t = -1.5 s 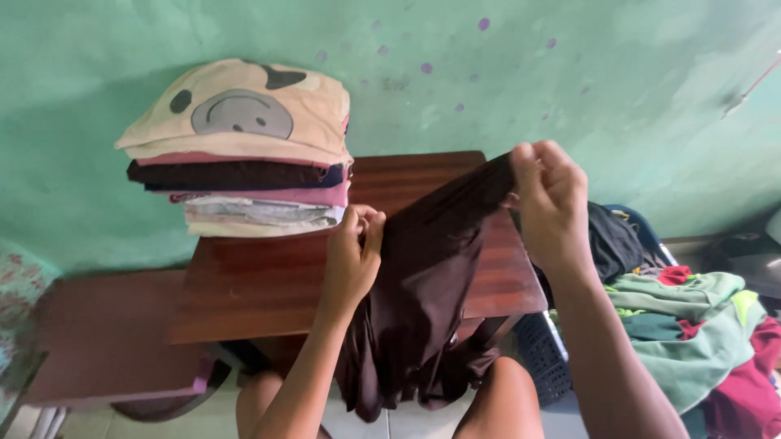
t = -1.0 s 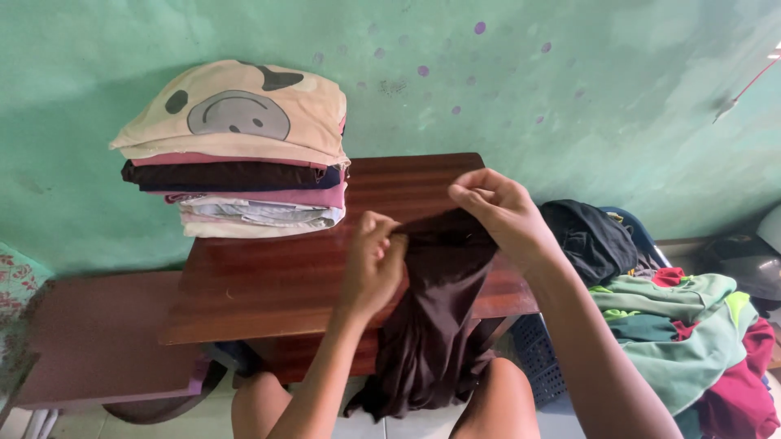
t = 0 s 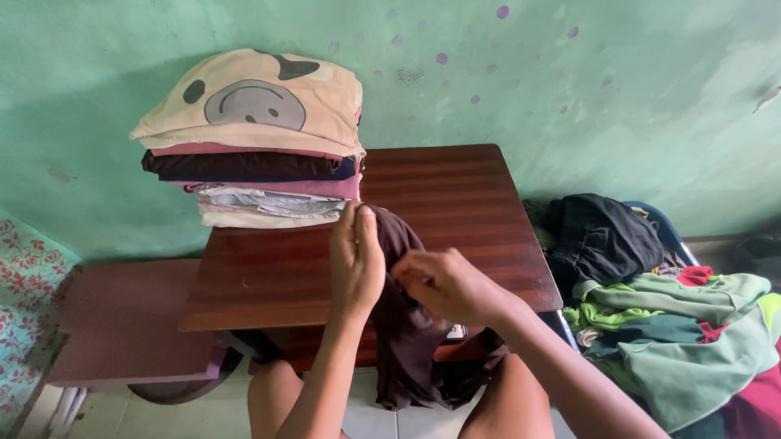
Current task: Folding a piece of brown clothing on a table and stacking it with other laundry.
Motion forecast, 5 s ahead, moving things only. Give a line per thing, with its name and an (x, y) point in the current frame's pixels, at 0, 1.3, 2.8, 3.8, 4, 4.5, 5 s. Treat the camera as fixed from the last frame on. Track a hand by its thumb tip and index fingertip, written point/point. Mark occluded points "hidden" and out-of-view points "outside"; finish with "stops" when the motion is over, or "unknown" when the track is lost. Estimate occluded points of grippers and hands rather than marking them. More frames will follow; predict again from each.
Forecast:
dark brown long-sleeved shirt: (409, 323) (408, 295) (402, 290) (418, 316) (411, 325) (428, 267) (433, 276)
left hand: (366, 208)/(371, 229) (388, 245)/(393, 248) (370, 226)/(378, 228) (436, 271)/(430, 266) (438, 280)/(433, 270) (451, 288)/(433, 232) (364, 228)/(361, 226)
right hand: (410, 275)/(398, 266) (477, 188)/(477, 200) (418, 245)/(412, 222) (515, 200)/(493, 205) (511, 190)/(503, 194) (473, 158)/(464, 145) (608, 134)/(602, 130)

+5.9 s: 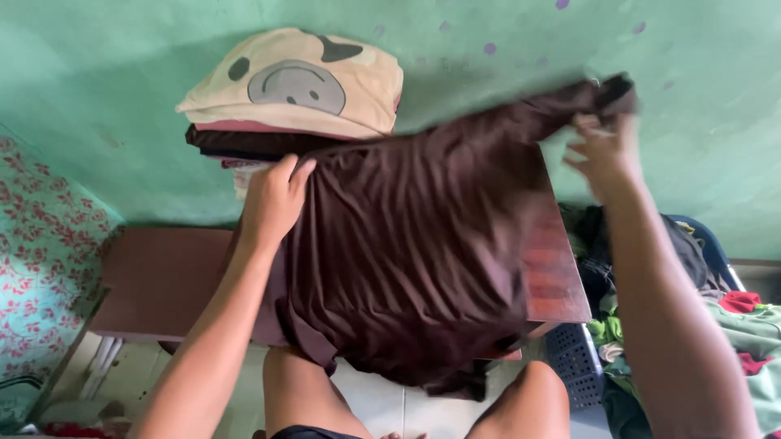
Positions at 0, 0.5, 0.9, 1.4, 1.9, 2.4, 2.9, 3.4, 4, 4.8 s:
dark brown long-sleeved shirt: (403, 250) (404, 269) (440, 278) (445, 265) (411, 279) (400, 274) (399, 288) (379, 311) (399, 318) (422, 267)
left hand: (314, 168)/(297, 183) (329, 230)/(299, 205) (270, 233)/(269, 244) (247, 198)/(247, 188) (253, 208)/(243, 212) (261, 201)/(249, 210) (228, 209)/(236, 195) (201, 208)/(218, 201) (206, 251)/(207, 233) (253, 229)/(246, 203)
right hand: (598, 127)/(591, 119) (516, 213)/(518, 209) (596, 153)/(606, 155) (662, 133)/(672, 131) (569, 235)/(559, 214) (510, 174)/(526, 169) (697, 151)/(684, 152) (537, 282)/(534, 267) (567, 305)/(563, 283) (570, 133)/(571, 128)

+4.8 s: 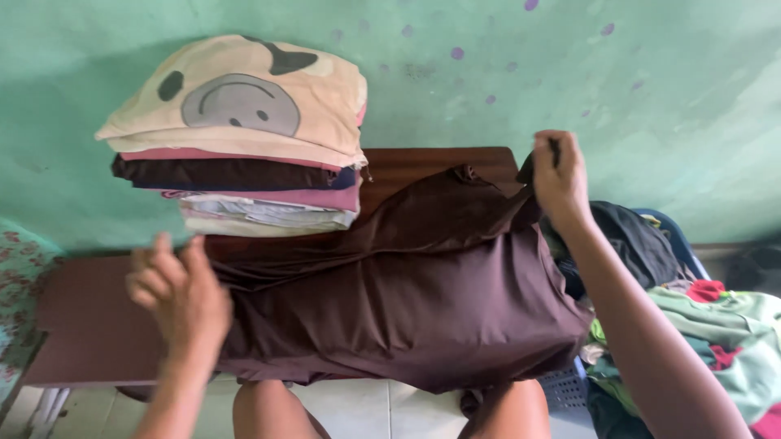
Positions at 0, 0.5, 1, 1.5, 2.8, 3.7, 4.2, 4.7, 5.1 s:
dark brown long-sleeved shirt: (397, 293) (374, 301) (402, 291) (398, 307) (408, 284) (412, 277) (400, 265) (402, 264) (404, 259)
left hand: (202, 268)/(190, 241) (462, 216)/(455, 229) (437, 130)/(442, 152) (427, 226)/(422, 187) (412, 209)/(405, 196) (432, 221)/(407, 201) (489, 219)/(468, 220) (494, 223)/(482, 218) (498, 223)/(483, 224)
right hand: (542, 142)/(542, 136) (493, 222)/(500, 186) (520, 207)/(524, 197) (500, 230)/(508, 213) (498, 293)/(493, 256) (503, 252)/(503, 214) (497, 248)/(500, 210) (514, 229)/(536, 195) (517, 225)/(543, 192)

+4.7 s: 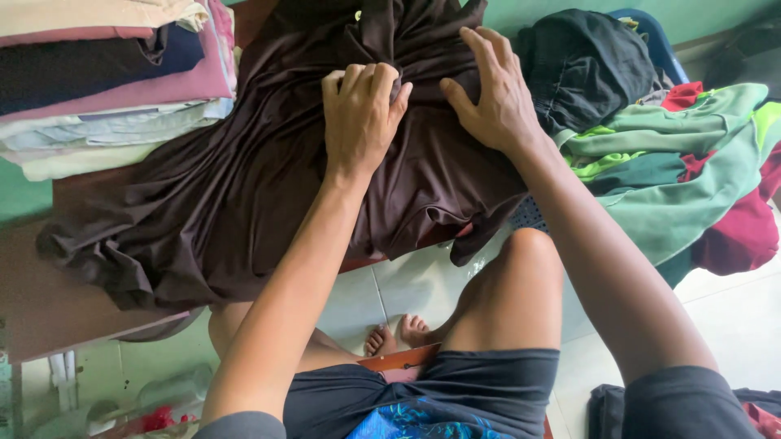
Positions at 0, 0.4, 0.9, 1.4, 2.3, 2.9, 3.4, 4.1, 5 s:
dark brown long-sleeved shirt: (311, 165) (315, 157) (308, 157) (319, 153) (354, 163) (371, 174) (353, 192) (274, 227) (289, 220)
left hand: (412, 83)/(393, 79) (418, 81)/(399, 88) (397, 78)/(385, 83) (499, 121)/(517, 55) (386, 21)/(385, 3) (390, 43)/(387, 22) outside (214, 100)/(206, 38) (163, 224)/(161, 202)
right hand: (447, 86)/(467, 29) (454, 81)/(480, 25) (505, 136)/(484, 152) (513, 101)/(516, 105) (600, 172)/(606, 184) (721, 175)/(704, 182) (740, 113)/(699, 90) (314, 121)/(313, 92) (180, 217)/(160, 209)

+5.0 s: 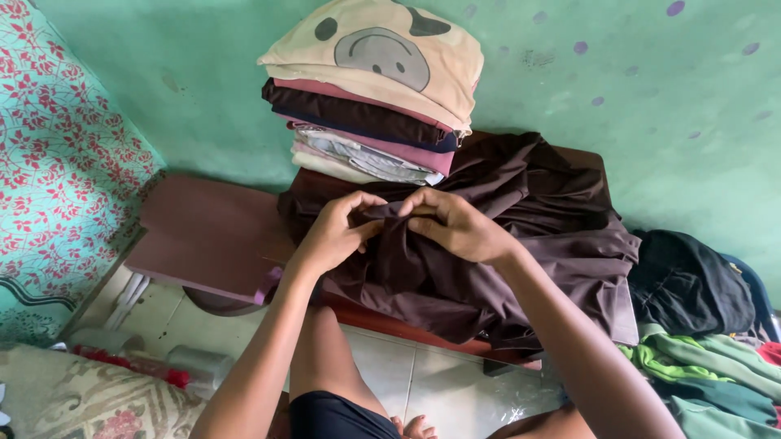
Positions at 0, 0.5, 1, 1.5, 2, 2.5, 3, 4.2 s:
dark brown long-sleeved shirt: (470, 262) (473, 265) (441, 244) (432, 230) (513, 266) (660, 303) (568, 281) (484, 222)
left hand: (383, 224)/(385, 210) (402, 245)/(395, 240) (207, 180)/(218, 184) (233, 171)/(215, 195) (199, 100)/(147, 119) (197, 102)/(155, 82) (215, 139)/(172, 149) (245, 173)/(215, 174)
right hand: (412, 226)/(403, 215) (418, 232)/(410, 217) (557, 261)/(545, 242) (541, 178)/(536, 158) (720, 245)/(777, 170) outside outside (544, 159)/(536, 148)

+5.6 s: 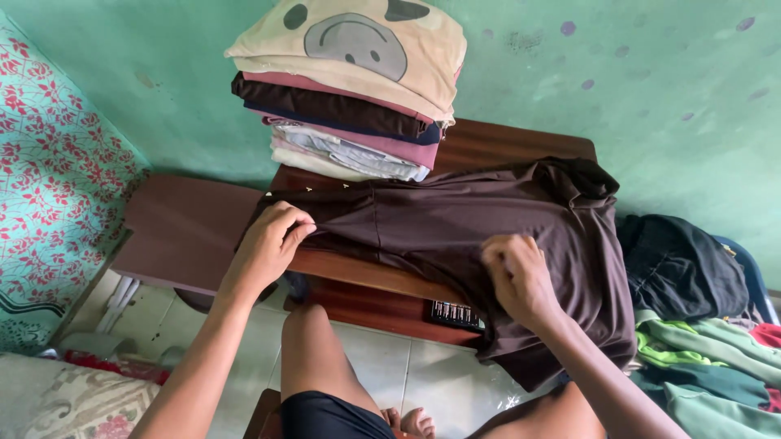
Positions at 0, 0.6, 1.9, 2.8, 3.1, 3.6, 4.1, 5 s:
dark brown long-sleeved shirt: (476, 238) (480, 256) (464, 259) (476, 276) (474, 284) (485, 224) (480, 244) (476, 239)
left hand: (314, 228)/(309, 225) (318, 203)/(314, 196) (326, 208)/(307, 201) (243, 142)/(194, 145) (278, 169)/(243, 154) (312, 180)/(284, 181) (320, 192)/(287, 201) (291, 247)/(256, 231)
right hand: (492, 252)/(491, 246) (588, 218)/(602, 176) (568, 185)/(578, 170) (685, 258)/(678, 236) (654, 246)/(645, 219) (550, 150)/(564, 125) (490, 210)/(493, 201) (492, 193)/(506, 163)

